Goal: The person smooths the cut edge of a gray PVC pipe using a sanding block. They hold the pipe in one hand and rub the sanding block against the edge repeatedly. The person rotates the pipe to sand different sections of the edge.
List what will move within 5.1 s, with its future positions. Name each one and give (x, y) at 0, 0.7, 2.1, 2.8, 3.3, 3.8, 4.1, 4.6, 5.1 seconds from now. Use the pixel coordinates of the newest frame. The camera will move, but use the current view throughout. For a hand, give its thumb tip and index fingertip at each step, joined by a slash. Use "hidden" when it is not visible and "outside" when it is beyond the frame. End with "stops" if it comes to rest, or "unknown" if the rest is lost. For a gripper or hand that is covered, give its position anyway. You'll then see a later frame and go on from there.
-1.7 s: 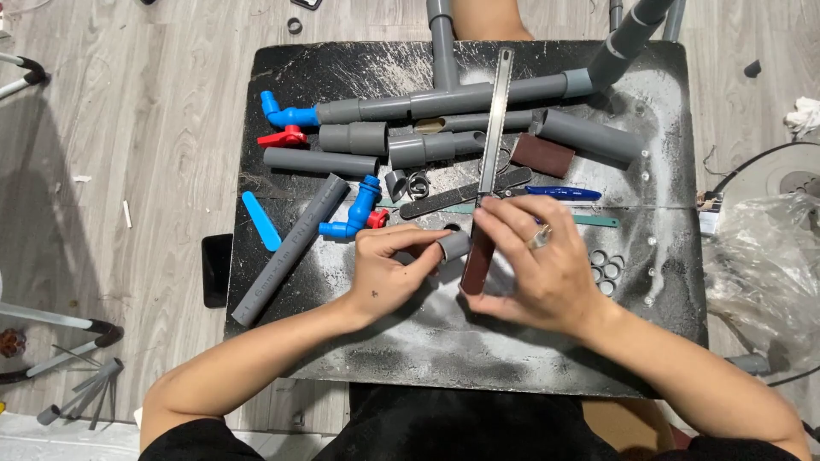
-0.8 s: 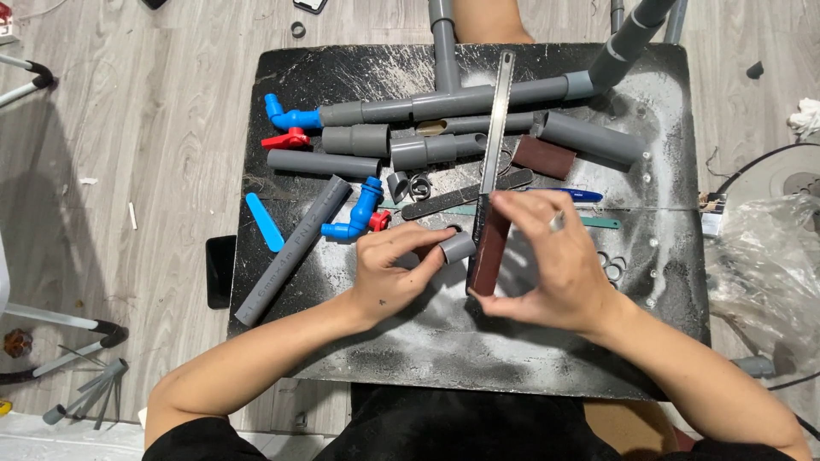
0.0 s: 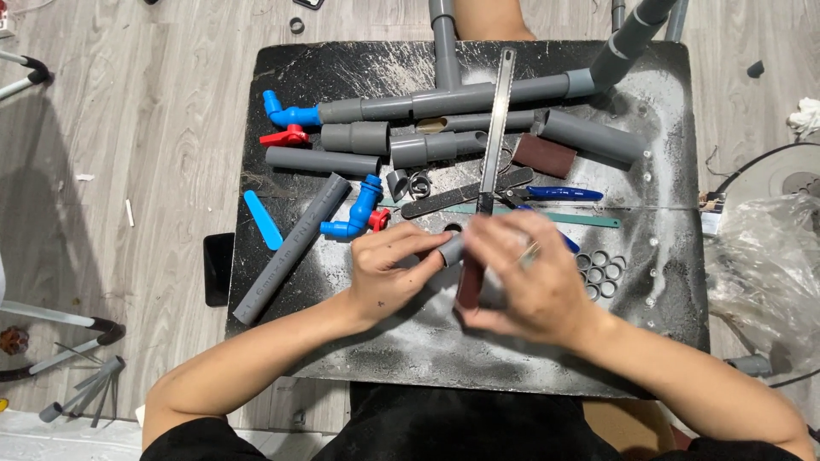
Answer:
short gray PVC pipe piece: (450, 251) (438, 257) (450, 251) (457, 253) (450, 254) (450, 255) (449, 253) (446, 257) (431, 266)
reddish-brown sanding block: (470, 275) (456, 298) (471, 270) (512, 228) (478, 271) (477, 266) (479, 266) (467, 284) (454, 310)
right hand: (453, 308)/(463, 233) (441, 323)/(435, 260) (446, 304)/(464, 224) (476, 262)/(529, 173) (451, 311)/(477, 231) (450, 307)/(478, 224) (453, 307)/(475, 225) (443, 325)/(461, 244) (440, 354)/(436, 272)

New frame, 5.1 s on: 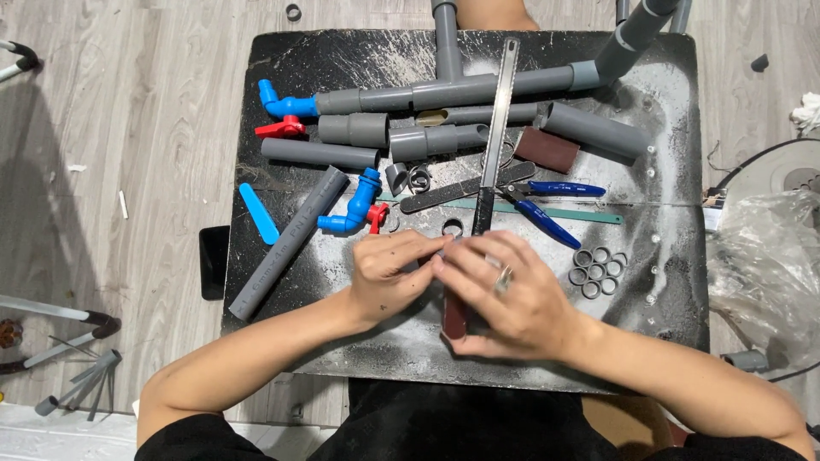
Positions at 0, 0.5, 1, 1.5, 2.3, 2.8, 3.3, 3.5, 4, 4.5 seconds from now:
short gray PVC pipe piece: (432, 260) (452, 255) (444, 257) (449, 257) (456, 258) (446, 260) (450, 254) stops
reddish-brown sanding block: (455, 305) (475, 267) (464, 288) (462, 299) (479, 267) (462, 292) (460, 303) (476, 262) (489, 256) (478, 277)
left hand: (437, 250)/(449, 241) (444, 250)/(450, 241) (443, 248)/(451, 242) (449, 257)/(451, 249) (453, 259)/(450, 250) (447, 252)/(442, 252) (455, 250)/(443, 253) (443, 247)/(441, 246) (439, 242)/(439, 241) (448, 243)/(445, 240)
right hand: (441, 349)/(437, 266) (441, 310)/(472, 218) (440, 326)/(456, 243) (437, 335)/(447, 254) (442, 315)/(474, 220) (436, 320)/(451, 243) (438, 334)/(448, 260) (450, 301)/(474, 211) (459, 299)/(490, 211) (457, 298)/(476, 252)

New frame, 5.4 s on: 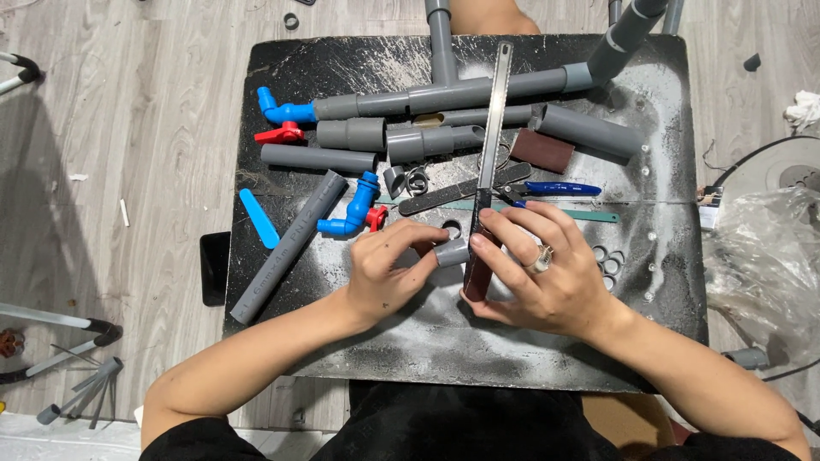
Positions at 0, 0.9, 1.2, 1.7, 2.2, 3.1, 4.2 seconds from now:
reddish-brown sanding block: (479, 268) (473, 271) (473, 272) (470, 273) (466, 279) (475, 271) (476, 267)
left hand: (435, 241)/(441, 237) (438, 243)/(441, 237) (445, 243)/(443, 237) (434, 243)/(442, 237) (436, 241)/(442, 238) (447, 254)/(454, 253) (450, 247)/(454, 241)
right hand: (460, 292)/(474, 239) (454, 297)/(462, 240) (456, 288)/(463, 240) (456, 294)/(461, 244) (453, 297)/(444, 245) (458, 316)/(469, 229) (456, 301)/(469, 224)

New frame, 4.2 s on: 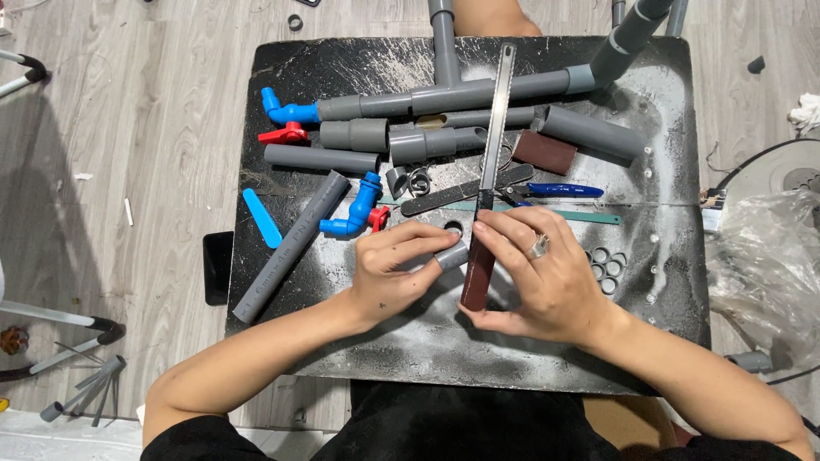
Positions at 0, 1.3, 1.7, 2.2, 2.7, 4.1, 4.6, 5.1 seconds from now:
short gray PVC pipe piece: (450, 257) (439, 263) (447, 261) (446, 262) (428, 267) hidden hidden (446, 264)
reddish-brown sanding block: (479, 269) (464, 303) (471, 276) (468, 286) (456, 306) (465, 299) (458, 312) (469, 292)
left hand: (453, 248)/(457, 242) (453, 253)/(457, 249) (445, 250)/(451, 247) (447, 253)/(453, 247) (451, 253)/(454, 255) (451, 261)/(454, 261) (451, 258)/(450, 266) (450, 253)/(453, 252)
right hand: (459, 303)/(472, 225) (445, 343)/(444, 263) (449, 315)/(459, 231) (448, 330)/(454, 241) (441, 345)/(434, 265) (446, 334)/(443, 248) (441, 351)/(434, 265) (452, 326)/(451, 245)

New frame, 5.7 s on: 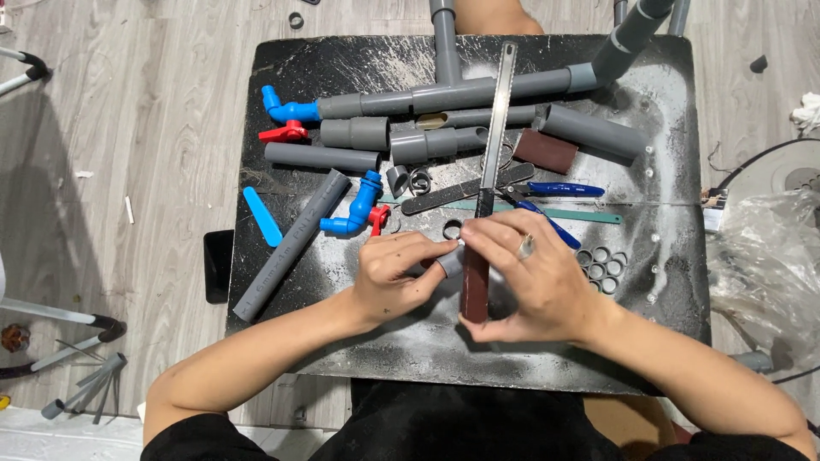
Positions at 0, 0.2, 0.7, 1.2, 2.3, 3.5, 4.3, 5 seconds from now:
reddish-brown sanding block: (475, 280) (474, 284) (478, 276) (503, 244) hidden (522, 365) (477, 260) (474, 253)
left hand: (448, 251)/(454, 247) (448, 251)/(454, 248) (448, 249)/(452, 246) (445, 249)/(449, 243) (451, 245)/(460, 236) (454, 248)/(462, 242) (441, 242)/(452, 228) (452, 255)/(459, 246)
right hand: (454, 318)/(460, 235) (452, 327)/(457, 241) (453, 313)/(461, 229) (474, 293)/(516, 194) (493, 310)/(496, 300) (494, 347)/(591, 374) (467, 311)/(473, 239) (462, 304)/(463, 233)

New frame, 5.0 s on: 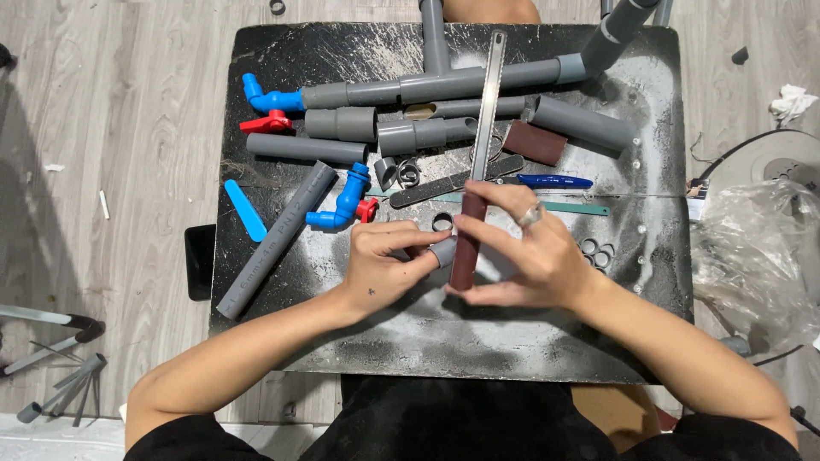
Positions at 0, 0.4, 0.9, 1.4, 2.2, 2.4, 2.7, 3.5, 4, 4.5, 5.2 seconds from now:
short gray PVC pipe piece: (442, 251) (420, 257) (425, 256) (441, 255) (440, 248) (440, 249) (441, 250) (439, 256) (442, 247) (443, 253) (440, 259)
reddish-brown sanding block: (466, 243) (444, 289) (449, 287) (462, 259) (469, 253) (470, 253) (471, 261) (461, 281) (493, 240) (477, 262) (460, 290)
left hand: (443, 245)/(450, 236) (435, 247)/(445, 251) (440, 249)/(446, 254) (444, 244)/(450, 243) (437, 240)/(449, 233) (437, 241)/(450, 234) (439, 244)/(449, 234) (442, 245)/(449, 239) (440, 239)/(450, 230) (447, 246)/(448, 233) (447, 249)/(447, 246)
right hand: (454, 297)/(454, 223) (443, 342)/(428, 270) (440, 339)/(432, 245) (447, 315)/(454, 217) (451, 310)/(461, 214) (453, 298)/(462, 221) (460, 307)/(463, 225) (450, 332)/(448, 246) (464, 294)/(500, 193) (462, 328)/(476, 220) (456, 338)/(456, 253)

